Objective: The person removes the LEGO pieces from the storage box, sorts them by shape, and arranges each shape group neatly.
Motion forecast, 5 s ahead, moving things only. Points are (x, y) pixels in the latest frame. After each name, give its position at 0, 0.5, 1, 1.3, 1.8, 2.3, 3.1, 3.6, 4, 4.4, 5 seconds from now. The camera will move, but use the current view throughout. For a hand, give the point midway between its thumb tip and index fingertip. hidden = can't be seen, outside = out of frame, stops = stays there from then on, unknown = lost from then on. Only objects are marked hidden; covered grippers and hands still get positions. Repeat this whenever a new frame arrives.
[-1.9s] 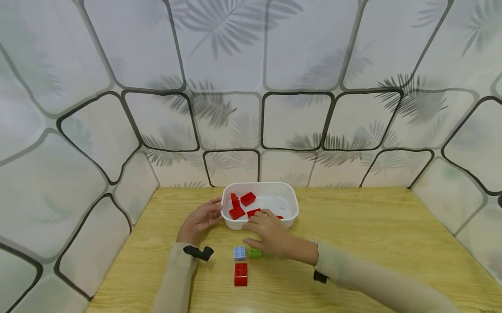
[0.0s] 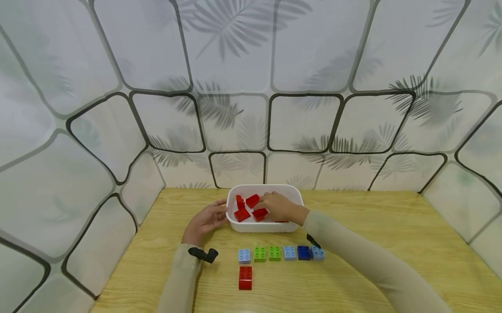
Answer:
red curved LEGO brick: (260, 214) (266, 211) (270, 211) (271, 215) (276, 242) (279, 263) (273, 284) (267, 277) (266, 278) (268, 285) (265, 282)
right hand: (257, 215) (267, 211) (270, 211) (274, 218) (279, 242) (278, 264) (267, 284) (259, 276) (258, 274) (259, 270) (257, 264)

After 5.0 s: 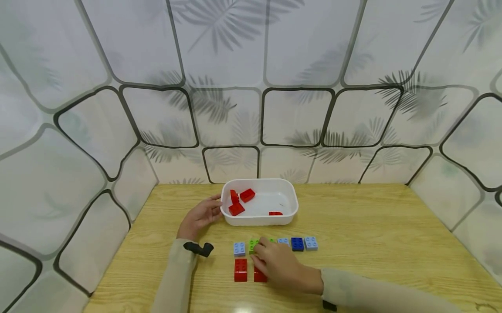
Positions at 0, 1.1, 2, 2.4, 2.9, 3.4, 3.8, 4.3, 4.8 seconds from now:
red curved LEGO brick: (275, 214) (275, 214) (275, 214) (275, 214) (274, 213) (271, 212) (268, 211) (267, 209) (270, 203)
right hand: (252, 256) (256, 221) (273, 208) (273, 212) (273, 213) (269, 213) (265, 209) (267, 211) (268, 205)

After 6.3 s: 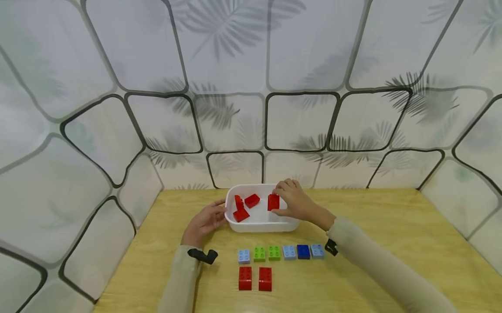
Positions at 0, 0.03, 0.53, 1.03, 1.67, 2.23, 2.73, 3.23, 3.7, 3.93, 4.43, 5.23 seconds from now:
red curved LEGO brick: (274, 203) (273, 203) (277, 212) (280, 240) (283, 264) (283, 271) (281, 275) stops
right hand: (272, 204) (271, 204) (275, 214) (279, 240) (280, 264) (280, 271) (277, 275) (277, 277) (275, 258) (269, 231) (257, 208) (243, 215)

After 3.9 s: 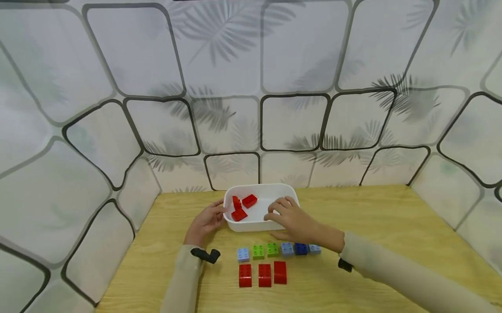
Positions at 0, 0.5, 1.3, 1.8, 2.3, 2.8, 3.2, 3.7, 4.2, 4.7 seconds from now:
red curved LEGO brick: (239, 215) (239, 215) (239, 215) (239, 215) (242, 215) (245, 214) (247, 213) (248, 211) (249, 208) (253, 203)
right hand: (266, 228) (254, 207) (241, 215) (238, 213) (240, 213) (244, 209) (246, 210) (247, 210) (248, 207) (252, 202)

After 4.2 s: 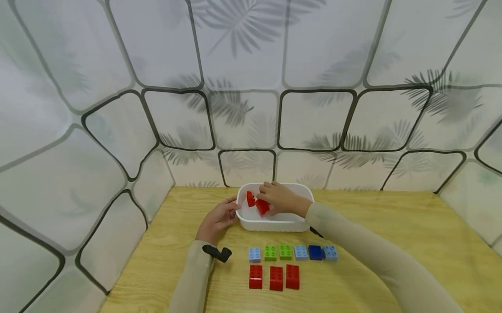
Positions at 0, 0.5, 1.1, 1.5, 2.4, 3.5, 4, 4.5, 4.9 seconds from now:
red curved LEGO brick: (263, 207) (267, 202) (282, 213) (300, 233) (311, 265) (310, 273) stops
right hand: (262, 206) (266, 201) (282, 214) (300, 233) (310, 264) (310, 273) (308, 273) (306, 271) (305, 269)

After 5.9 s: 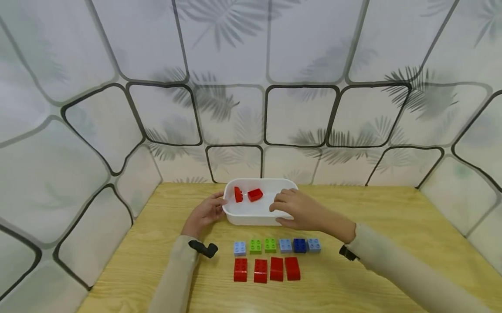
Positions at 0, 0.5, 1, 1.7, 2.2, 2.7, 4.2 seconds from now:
red curved LEGO brick: (255, 195) (255, 195) (255, 196) (258, 197) (265, 199) (265, 201) (292, 204)
right hand: (273, 217) (261, 197) (257, 194) (258, 194) (264, 200) (263, 201) (293, 205)

